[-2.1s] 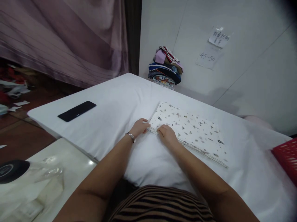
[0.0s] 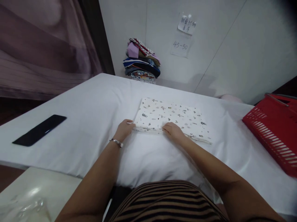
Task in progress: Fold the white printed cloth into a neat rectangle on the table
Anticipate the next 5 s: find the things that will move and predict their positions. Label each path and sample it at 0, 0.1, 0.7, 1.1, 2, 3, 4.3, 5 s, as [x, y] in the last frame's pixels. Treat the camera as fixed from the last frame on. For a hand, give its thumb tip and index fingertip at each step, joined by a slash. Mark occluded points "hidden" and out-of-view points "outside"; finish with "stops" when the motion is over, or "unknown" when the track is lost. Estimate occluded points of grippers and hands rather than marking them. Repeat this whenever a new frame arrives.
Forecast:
left hand: [135, 125]/[133, 123] [135, 125]/[133, 122] [134, 124]/[131, 121] [135, 124]/[132, 122] [135, 123]/[132, 122] [135, 122]/[132, 122] [135, 126]/[131, 123] [166, 129]/[165, 131]
right hand: [164, 129]/[162, 130] [160, 129]/[159, 130] [164, 133]/[160, 132] [189, 135]/[185, 133] [186, 134]/[184, 134] [208, 134]/[211, 139] [208, 138]/[212, 131] [187, 134]/[184, 135]

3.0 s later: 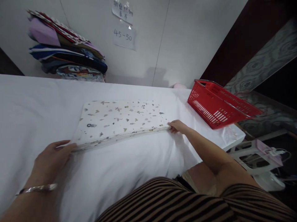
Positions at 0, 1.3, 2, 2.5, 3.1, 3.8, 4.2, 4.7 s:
left hand: [75, 143]/[70, 144] [76, 148]/[69, 146] [123, 135]/[124, 137] [125, 137]/[125, 137] [124, 136]/[125, 137] [129, 135]/[130, 135] [128, 135]/[129, 136] [127, 138]/[128, 138]
right hand: [167, 123]/[170, 126] [168, 126]/[170, 119] [148, 131]/[146, 133] [148, 131]/[145, 132] [147, 132]/[145, 133] [139, 133]/[137, 135] [137, 135]/[136, 135] [138, 135]/[136, 138]

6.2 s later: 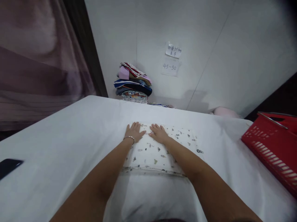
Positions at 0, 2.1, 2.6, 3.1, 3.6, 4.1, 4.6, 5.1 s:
white printed cloth: [159, 147] [159, 146] [159, 144] [161, 144] [164, 144] [164, 146] stops
left hand: [145, 131]/[141, 124] [136, 117]/[131, 116] [140, 119]/[135, 114] [157, 130]/[154, 123] [143, 143]/[143, 134] [124, 146]/[124, 143] [117, 160]/[123, 157] [124, 161]/[128, 158]
right hand: [149, 134]/[149, 127] [193, 126]/[193, 125] [188, 126]/[188, 121] unknown

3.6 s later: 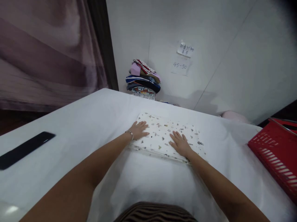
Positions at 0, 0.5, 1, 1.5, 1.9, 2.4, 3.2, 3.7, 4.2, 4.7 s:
left hand: [149, 133]/[149, 125] [132, 132]/[133, 131] [126, 143]/[131, 141] [132, 145]/[135, 143] [129, 146]/[134, 143] [131, 144]/[134, 144] [129, 146]/[133, 143] [128, 146]/[132, 145] [136, 146]/[138, 142] [141, 150]/[144, 142]
right hand: [170, 142]/[170, 134] [167, 151]/[165, 147] [149, 151]/[147, 150] [149, 150]/[147, 150] [150, 148]/[149, 151] [149, 150]/[147, 149] [148, 152]/[146, 149] [149, 151]/[146, 149] [147, 151]/[145, 150] [186, 160]/[182, 156]

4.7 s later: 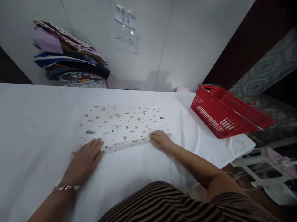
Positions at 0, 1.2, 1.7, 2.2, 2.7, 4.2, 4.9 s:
left hand: [102, 154]/[103, 143] [103, 154]/[104, 142] [103, 154]/[104, 143] [102, 153]/[104, 144] [105, 154]/[105, 144] [141, 139]/[140, 141] [140, 140]/[140, 142]
right hand: [152, 139]/[149, 137] [167, 127]/[171, 128] [166, 131]/[171, 133] [168, 130]/[171, 132] [170, 130]/[171, 130] [154, 138]/[152, 139] [154, 137]/[152, 138]

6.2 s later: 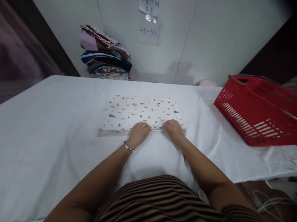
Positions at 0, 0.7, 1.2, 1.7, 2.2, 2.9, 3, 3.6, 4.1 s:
left hand: [151, 130]/[150, 130] [150, 130]/[149, 132] [151, 130]/[150, 130] [151, 129]/[150, 130] [156, 131]/[156, 132] [156, 131]/[157, 132] [157, 131]/[157, 132] [159, 128]/[158, 128] [159, 127]/[158, 128]
right hand: [164, 127]/[162, 127] [163, 129]/[161, 129] [163, 131]/[161, 130] [164, 128]/[162, 128] [164, 128]/[163, 128] [163, 129]/[161, 129] [163, 129]/[161, 129] [169, 130]/[166, 127] [180, 129]/[177, 126]

